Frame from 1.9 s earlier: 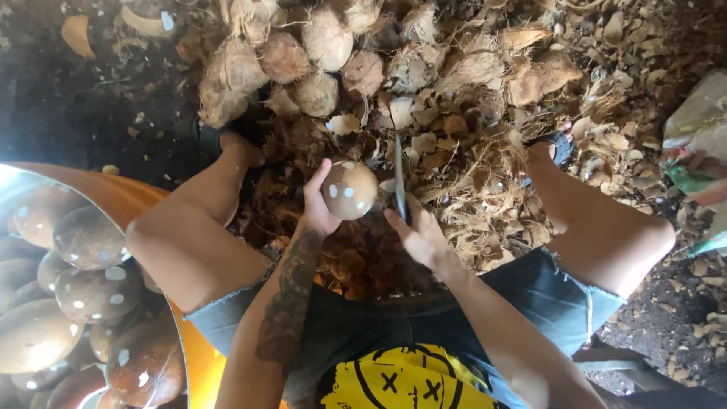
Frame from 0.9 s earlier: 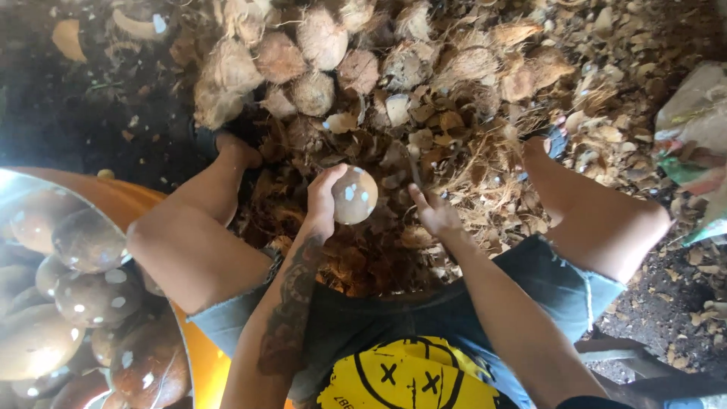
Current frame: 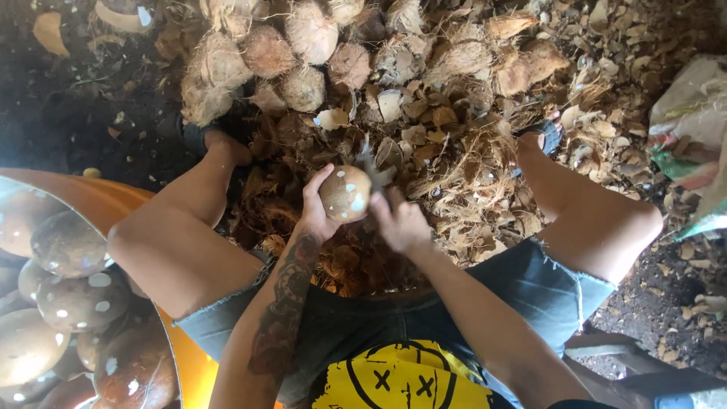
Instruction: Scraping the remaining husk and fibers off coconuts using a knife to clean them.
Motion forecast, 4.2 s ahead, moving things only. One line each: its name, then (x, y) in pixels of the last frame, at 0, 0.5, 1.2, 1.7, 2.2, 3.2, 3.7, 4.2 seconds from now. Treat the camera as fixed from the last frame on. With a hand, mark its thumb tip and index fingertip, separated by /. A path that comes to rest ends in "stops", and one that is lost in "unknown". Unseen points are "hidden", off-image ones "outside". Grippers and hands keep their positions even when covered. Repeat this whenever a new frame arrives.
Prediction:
smooth brown coconut with white patches: (345, 193) (344, 187) (363, 212) (356, 194) (367, 203) (368, 203) (365, 193) (361, 190)
curved knife: (376, 182) (359, 202) (445, 149) (364, 206) (451, 155) (451, 144) (371, 202) (369, 200)
left hand: (332, 160)/(345, 169) (325, 162)/(341, 166) (353, 181)/(358, 182) (337, 165)/(348, 180) (359, 173)/(360, 175) (371, 205)/(365, 172) (368, 207)/(349, 181) (368, 200)/(352, 166)
right hand: (370, 203)/(380, 208) (361, 231)/(380, 213) (430, 178)/(438, 190) (366, 237)/(390, 218) (440, 159)/(437, 186) (438, 158)/(433, 190) (372, 229)/(393, 218) (370, 225)/(393, 213)

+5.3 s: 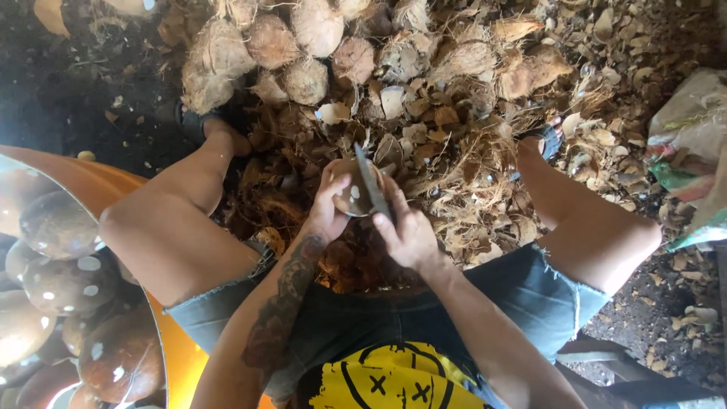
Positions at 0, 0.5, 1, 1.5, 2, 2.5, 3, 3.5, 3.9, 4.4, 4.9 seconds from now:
smooth brown coconut with white patches: (354, 187) (361, 191) (352, 190) (343, 181) (341, 186) (346, 198) (351, 200) (342, 189) (339, 178) (340, 186) (348, 193)
curved knife: (374, 187) (410, 171) (376, 187) (376, 199) (375, 202) (407, 171) (402, 188) (379, 176) (357, 207) (370, 192) (365, 199)
left hand: (350, 176)/(342, 161) (344, 194)/(352, 155) (345, 182)/(353, 164) (338, 173)/(339, 152) (326, 173)/(334, 162) (317, 169)/(338, 171) (329, 162)/(348, 170) (317, 157)/(345, 165) (306, 159)/(335, 158) (315, 162)/(339, 159) (321, 164)/(348, 166)
right hand: (376, 216)/(384, 177) (398, 176)/(389, 201) (381, 210)/(389, 187) (382, 230)/(388, 226) (379, 227)/(391, 219) (393, 194)/(414, 184) (387, 193)/(399, 182) (380, 203)/(387, 198) (358, 236)/(371, 219) (369, 215)/(376, 210) (369, 226)/(379, 211)

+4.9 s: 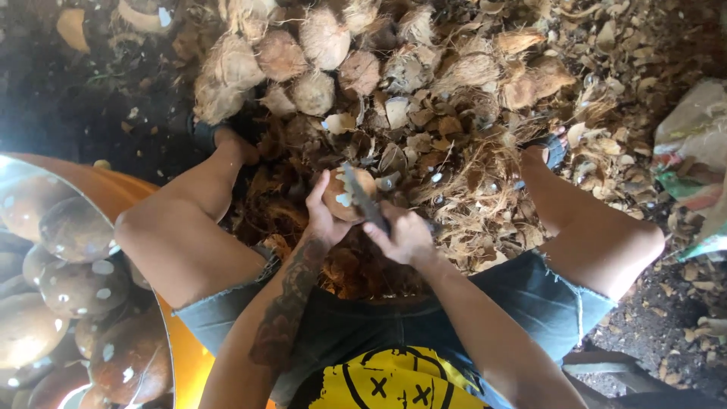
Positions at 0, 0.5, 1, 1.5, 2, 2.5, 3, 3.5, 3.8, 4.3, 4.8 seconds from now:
smooth brown coconut with white patches: (349, 194) (351, 194) (371, 210) (356, 204) (358, 202) (355, 196) (25, 310) (93, 301) (61, 274) stops
curved knife: (366, 201) (361, 200) (382, 195) (397, 192) (396, 182) (332, 220) stops
left hand: (323, 166)/(349, 168) (329, 169)/(349, 172) (358, 184)/(370, 193) (336, 173)/(354, 186) (344, 174)/(352, 182) (323, 175)/(345, 166) outside outside/(26, 332) outside/(17, 287) (163, 149)/(164, 148) (175, 128)/(167, 127)
right hand: (369, 227)/(380, 212) (358, 223)/(375, 212) (422, 179)/(423, 197) (382, 210)/(405, 217) (373, 198)/(385, 198) (354, 189)/(367, 174) (56, 356)/outside (126, 323)/(81, 291) (87, 254)/(58, 233) (234, 150)/(238, 136) (285, 139)/(290, 131)

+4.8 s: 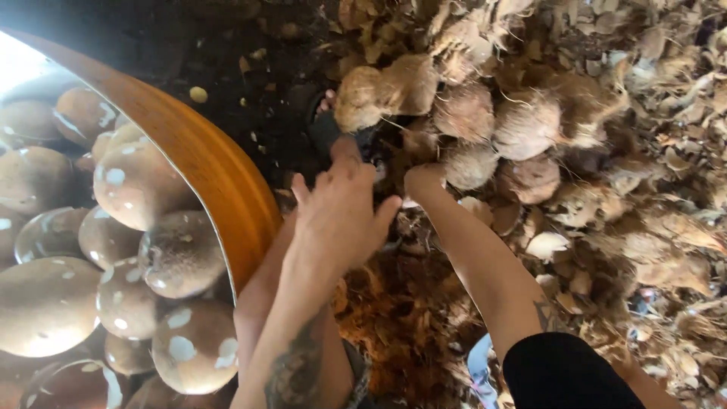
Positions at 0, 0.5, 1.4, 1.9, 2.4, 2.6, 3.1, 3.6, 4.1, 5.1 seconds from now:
curved knife: (480, 366) (480, 366) (480, 366) (480, 366) (491, 354) (512, 366) hidden outside (521, 376) (577, 406)
fibrous husked coconut: (400, 187) (395, 190) (529, 357) (474, 302) (465, 294) (473, 295) (441, 276) (443, 292) (446, 288) (477, 407)
left hand: (393, 203)/(367, 179) (377, 196)/(356, 174) outside/(539, 306) (440, 265)/(454, 244) (423, 266)/(440, 238) (426, 269)/(445, 240) (431, 245)/(413, 228) (445, 259)/(427, 239) (411, 248)/(455, 260) (455, 320)/(491, 320)
right hand: (416, 188)/(424, 180) (405, 213)/(412, 171) (584, 313)/(496, 286) (451, 381)/(468, 383) (477, 375)/(484, 367) (478, 377)/(490, 378) outside outside outside/(489, 400) (482, 373)/(475, 374)

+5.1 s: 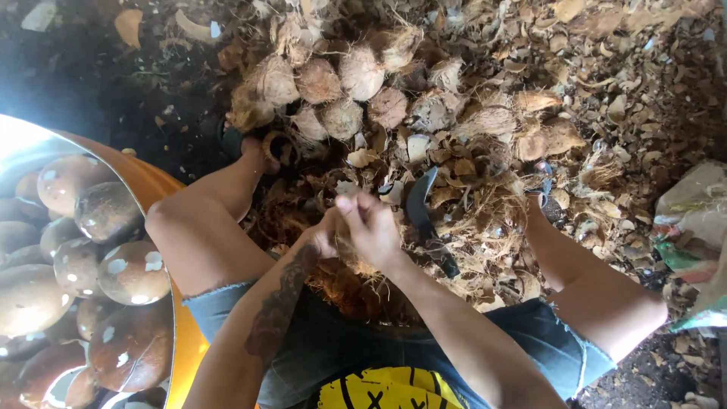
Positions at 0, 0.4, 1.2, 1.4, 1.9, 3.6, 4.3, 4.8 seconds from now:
fibrous husked coconut: (354, 241) (357, 235) (362, 221) (358, 210) (362, 225) (364, 205) (388, 224) (372, 216)
left hand: (336, 199)/(360, 190) (356, 210)/(387, 200) (351, 197)/(372, 203) (346, 177)/(371, 190) (358, 183)/(360, 201) (352, 175)/(341, 189) (381, 223)/(395, 181) (345, 197)/(372, 181)
right hand: (335, 206)/(341, 215) (438, 134)/(412, 168) (533, 180)/(504, 185) (453, 186)/(463, 179) (374, 162)/(355, 193) (423, 179)/(420, 162) (456, 135)/(426, 152) outside/(724, 150)

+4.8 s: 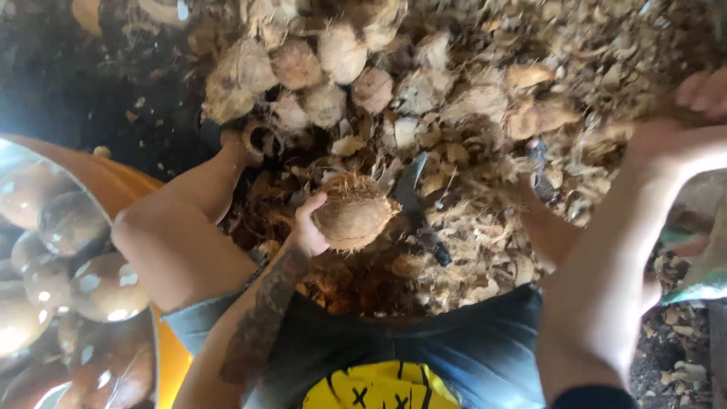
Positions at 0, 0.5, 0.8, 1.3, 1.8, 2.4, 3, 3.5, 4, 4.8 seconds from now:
curved knife: (411, 207) (411, 207) (405, 199) (425, 207) (384, 260) (364, 253) (387, 248) (355, 247) (470, 361) (369, 244)
fibrous husked coconut: (353, 212) (332, 194) (332, 189) (344, 202) (331, 198) (332, 200) (328, 199) (326, 204) (329, 201) (321, 198)
left hand: (322, 195)/(350, 175) (293, 168)/(326, 163) (296, 158)/(331, 160) (305, 170)/(334, 170) (305, 178)/(327, 176) (305, 179)/(325, 178) (290, 172)/(323, 171) (307, 172)/(328, 181) (307, 182)/(331, 185) (297, 179)/(318, 177)
right hand: outside/(708, 115) (433, 195)/(442, 186) (407, 253)/(428, 242) (412, 257)/(411, 257) (389, 292)/(384, 290) (385, 292)/(384, 296) (388, 283)/(390, 288) (377, 289)/(384, 284) (394, 296)/(391, 293) (384, 286)/(381, 285)

